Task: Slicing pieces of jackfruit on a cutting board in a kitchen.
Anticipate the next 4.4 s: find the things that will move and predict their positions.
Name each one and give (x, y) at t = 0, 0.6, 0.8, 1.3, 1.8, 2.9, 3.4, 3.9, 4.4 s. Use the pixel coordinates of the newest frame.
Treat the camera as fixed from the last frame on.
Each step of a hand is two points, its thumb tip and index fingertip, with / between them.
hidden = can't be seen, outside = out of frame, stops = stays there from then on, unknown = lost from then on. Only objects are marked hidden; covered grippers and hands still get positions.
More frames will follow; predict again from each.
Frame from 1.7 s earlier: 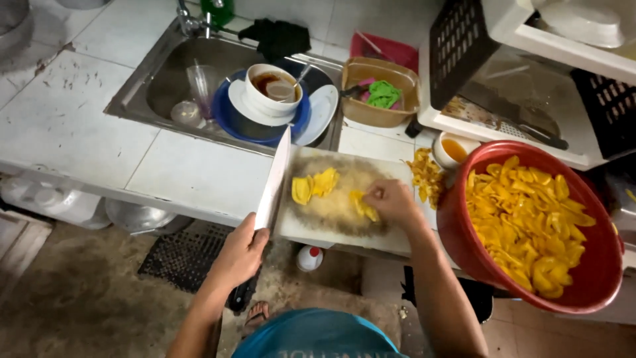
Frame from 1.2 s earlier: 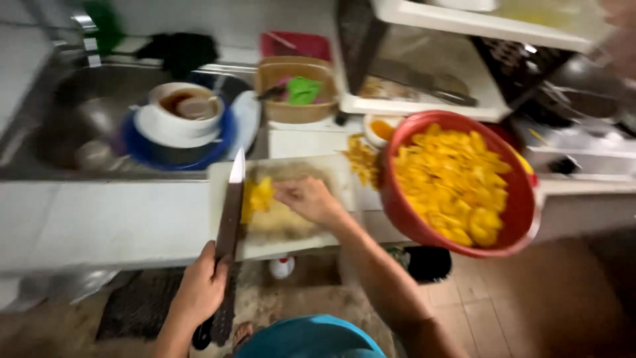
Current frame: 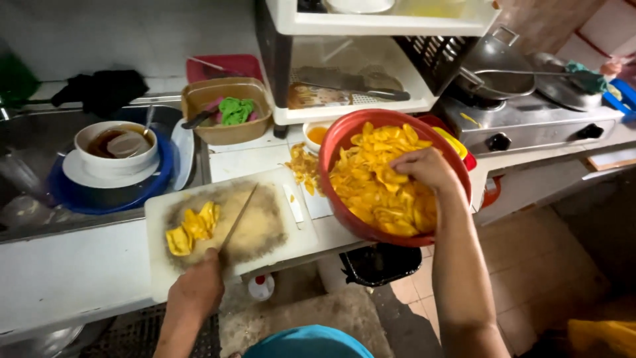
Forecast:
large kitchen knife with black handle: (229, 237) (227, 233) (218, 236) (235, 243) (248, 240) (224, 212) (219, 216) (204, 228) (207, 231)
yellow jackfruit piece: (395, 175) (304, 199) (254, 234) (249, 234) (255, 232) (257, 239) (257, 239) (250, 234) (265, 222)
left hand: (211, 273)/(212, 264) (214, 277)/(207, 258) (209, 273)/(203, 267) (228, 286)/(221, 279) (241, 284)/(231, 274) (225, 233)/(229, 237) (217, 240)/(222, 243) (203, 252)/(209, 253) (205, 258)/(210, 260)
right hand: (398, 169)/(395, 166) (316, 193)/(303, 187) (266, 230)/(258, 225) (265, 243)/(255, 232) (262, 241)/(261, 235) (251, 217)/(251, 213) (252, 214)/(250, 208) (259, 236)/(254, 226) (281, 205)/(272, 195)

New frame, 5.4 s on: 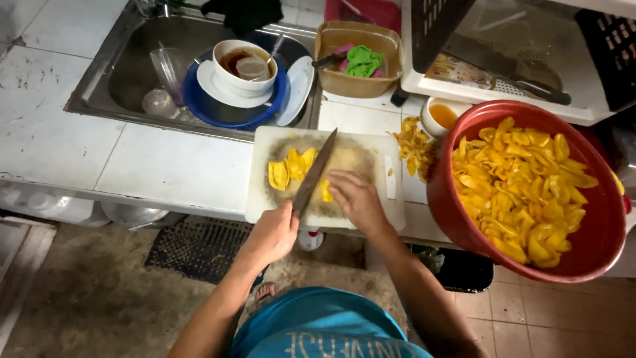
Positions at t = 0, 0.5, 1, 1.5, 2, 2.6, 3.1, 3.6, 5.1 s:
large kitchen knife with black handle: (308, 187) (307, 186) (310, 185) (300, 183) (296, 180) (317, 183) (321, 164) (331, 162) (336, 176)
yellow jackfruit piece: (327, 191) (328, 192) (340, 186) (325, 181) (316, 189) (323, 184) (325, 182) (330, 177) (324, 186)
left hand: (297, 214)/(291, 213) (294, 215)/(289, 215) (297, 215)/(291, 212) (286, 226)/(282, 212) (279, 215)/(276, 208) (301, 224)/(298, 213) (303, 197)/(300, 182) (313, 186)/(314, 180) (302, 205)/(304, 196)
right hand: (331, 190)/(329, 176) (330, 191)/(328, 179) (340, 176)/(342, 170) (331, 194)/(330, 169) (329, 198)/(318, 180) (329, 194)/(325, 186) (331, 194)/(329, 187) (334, 195)/(330, 187) (336, 202)/(333, 186)

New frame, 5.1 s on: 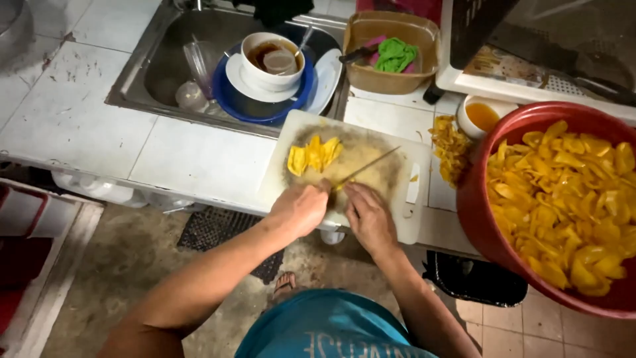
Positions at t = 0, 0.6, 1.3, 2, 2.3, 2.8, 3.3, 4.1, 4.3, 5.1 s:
large kitchen knife with black handle: (351, 177) (350, 179) (324, 115) (298, 122) (320, 142) (349, 173) (361, 176) (363, 166) (367, 171) (364, 154)
yellow jackfruit piece: (331, 150) (331, 150) (331, 150) (351, 146) (357, 178) (357, 184) (361, 186) (365, 180) stops
yellow jackfruit piece: (340, 186) (337, 179) (326, 173) (326, 166) stops
left hand: (314, 205)/(317, 196) (315, 202)/(317, 198) (307, 140)/(302, 141) (283, 149)/(281, 148) (303, 164)/(301, 163) (319, 205)/(320, 193) (332, 208)/(331, 197) (332, 199)/(332, 186) (336, 202)/(336, 194) (342, 185)/(343, 176)
right hand: (350, 204)/(347, 188) (350, 206)/(347, 191) (345, 164)/(337, 163) (363, 140)/(357, 130) (367, 173)/(360, 157) (371, 201)/(362, 181) (369, 196)/(365, 182) (369, 197)/(367, 186) (370, 196)/(367, 185) (371, 198)/(369, 190)

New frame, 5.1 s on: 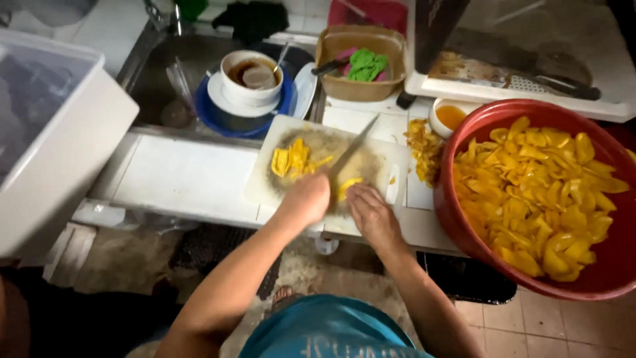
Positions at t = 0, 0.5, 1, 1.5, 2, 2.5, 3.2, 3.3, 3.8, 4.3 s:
large kitchen knife with black handle: (343, 159) (350, 164) (342, 157) (346, 182) (350, 173) (359, 176) (353, 185) (357, 183) (345, 171) (351, 173)
yellow jackfruit piece: (348, 187) (350, 186) (349, 186) (349, 187) (350, 187) (352, 183) (344, 191) (346, 188) (346, 183) (332, 164)
left hand: (323, 190)/(324, 182) (325, 190)/(324, 184) (326, 186)/(324, 186) (312, 216)/(312, 217) (319, 201)/(318, 200) (333, 199)/(332, 194) (319, 217)/(323, 204) (326, 211)/(329, 203) (314, 197)/(313, 194) (330, 196)/(327, 192)

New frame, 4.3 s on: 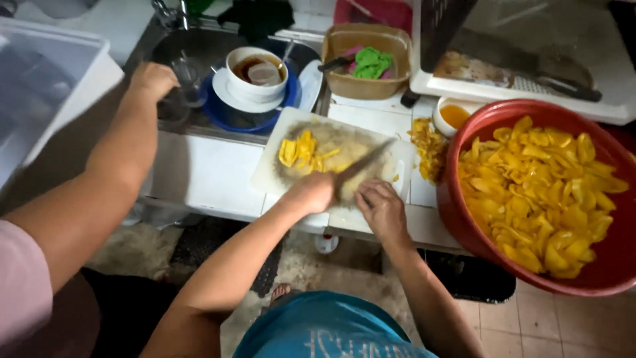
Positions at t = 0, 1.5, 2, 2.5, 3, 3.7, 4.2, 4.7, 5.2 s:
large kitchen knife with black handle: (351, 171) (262, 137) (264, 139) (266, 138) (259, 139) (303, 158) (322, 174) (331, 178) (346, 170)
yellow jackfruit piece: (305, 148) (305, 148) (305, 148) (305, 148) (300, 140) (344, 174) (339, 175) (341, 175) (342, 170)
left hand: (331, 194)/(328, 191) (257, 166)/(254, 168) (257, 168)/(252, 172) (260, 168)/(255, 173) (254, 169)/(252, 169) (291, 185)/(286, 186) (310, 203)/(302, 202) (314, 219)/(311, 207) (335, 201)/(330, 202)
right hand: (358, 195)/(361, 190) (297, 138)/(297, 132) (293, 144)/(292, 132) (307, 139)/(314, 138) (299, 142)/(306, 143) (355, 167)/(356, 163) (344, 190)/(336, 179) (350, 183)/(345, 173) (351, 186)/(351, 179)

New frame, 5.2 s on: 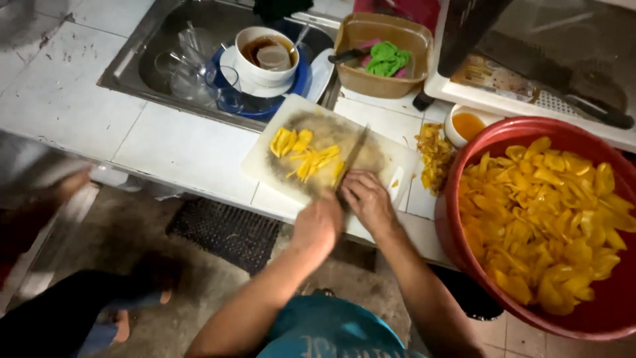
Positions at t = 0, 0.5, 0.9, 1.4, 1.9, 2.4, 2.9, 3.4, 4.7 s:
large kitchen knife with black handle: (344, 172) (339, 178) (347, 155) (342, 180) (340, 158) (339, 185) (320, 176) (328, 177) (323, 168)
yellow jackfruit piece: (338, 172) (341, 181) (345, 172) (331, 178) (327, 155) (316, 159) stops
left hand: (328, 202)/(323, 202) (320, 212)/(316, 202) (338, 188)/(330, 181) (321, 218)/(318, 205) (327, 182)/(321, 179) (321, 211)/(321, 205) (301, 194)/(302, 191) (308, 203)/(308, 200) (304, 197)/(309, 189)
right hand: (345, 190)/(346, 183) (346, 192)/(346, 186) (350, 191)/(350, 185) (348, 191)/(349, 188) (349, 189)/(349, 184) (367, 178)/(370, 176) (308, 137)/(310, 129) (299, 125)/(307, 118) (278, 139)/(295, 117)

